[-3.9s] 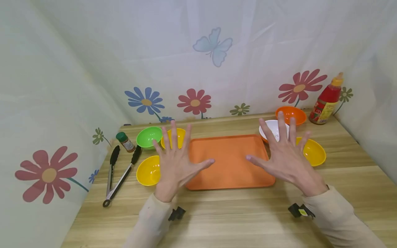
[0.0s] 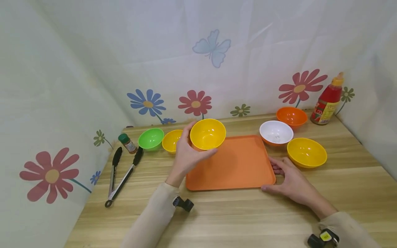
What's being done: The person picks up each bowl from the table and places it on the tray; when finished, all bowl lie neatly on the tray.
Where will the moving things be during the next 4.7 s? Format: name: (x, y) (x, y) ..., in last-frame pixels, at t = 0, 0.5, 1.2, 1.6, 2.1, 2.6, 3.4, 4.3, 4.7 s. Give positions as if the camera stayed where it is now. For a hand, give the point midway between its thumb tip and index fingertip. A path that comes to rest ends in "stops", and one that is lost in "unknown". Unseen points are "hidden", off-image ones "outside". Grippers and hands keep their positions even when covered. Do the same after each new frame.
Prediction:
small yellow bowl: (208, 135) (229, 131) (244, 137) (247, 138) (251, 137) (255, 136) stops
left hand: (203, 134) (224, 131) (238, 135) (239, 137) (241, 136) (244, 136) (229, 122) (181, 122) (171, 133)

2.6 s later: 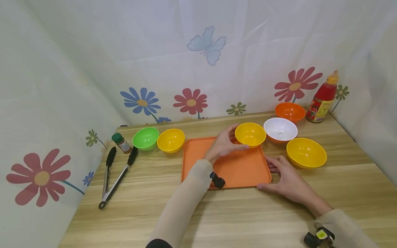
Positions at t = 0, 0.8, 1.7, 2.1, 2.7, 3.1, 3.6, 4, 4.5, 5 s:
small yellow bowl: (171, 141) (171, 141) (171, 141) (171, 141) (171, 141) (171, 141) (171, 141) (173, 138) (173, 137) (177, 134)
left hand: (240, 134) (225, 121) (176, 121) (166, 133) (160, 145) (161, 148) (166, 145) (168, 140) (169, 138) (171, 135)

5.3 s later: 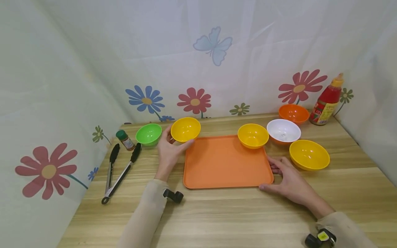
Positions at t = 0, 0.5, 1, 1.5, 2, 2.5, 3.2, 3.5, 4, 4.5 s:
small yellow bowl: (185, 130) (199, 130) (212, 129) (219, 130) (220, 135) (222, 137) stops
left hand: (180, 131) (192, 130) (205, 129) (212, 129) (212, 135) (214, 138) (214, 137) (213, 135) (202, 126) (176, 115)

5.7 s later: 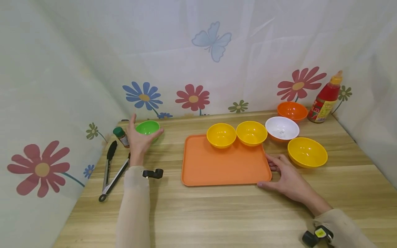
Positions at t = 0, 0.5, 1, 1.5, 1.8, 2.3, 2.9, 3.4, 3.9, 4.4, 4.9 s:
green bowl: (148, 129) (155, 128) (158, 128) (160, 125) (165, 122) (171, 124) (186, 134) (190, 138) stops
left hand: (146, 121) (149, 126) (154, 130) (157, 126) (160, 124) (165, 125) (181, 134) (185, 139) (187, 138) (183, 136) (178, 128)

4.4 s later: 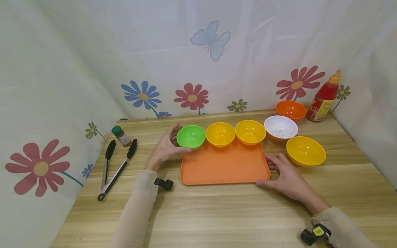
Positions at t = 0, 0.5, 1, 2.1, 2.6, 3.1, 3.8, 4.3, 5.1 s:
left hand: (182, 135) (177, 127) (168, 134) (183, 169) stops
right hand: (254, 165) (254, 165) (253, 165) (254, 165) (280, 148) (302, 140) (299, 146) (301, 149) (300, 144)

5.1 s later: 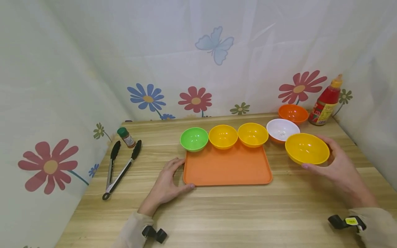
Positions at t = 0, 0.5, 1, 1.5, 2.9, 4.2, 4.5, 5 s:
larger yellow bowl: (307, 149) (291, 151) (257, 146) (225, 147) (193, 168) stops
right hand: (302, 146) (286, 149) (253, 145) (223, 146) (192, 165) (234, 117) (260, 104) (293, 100)

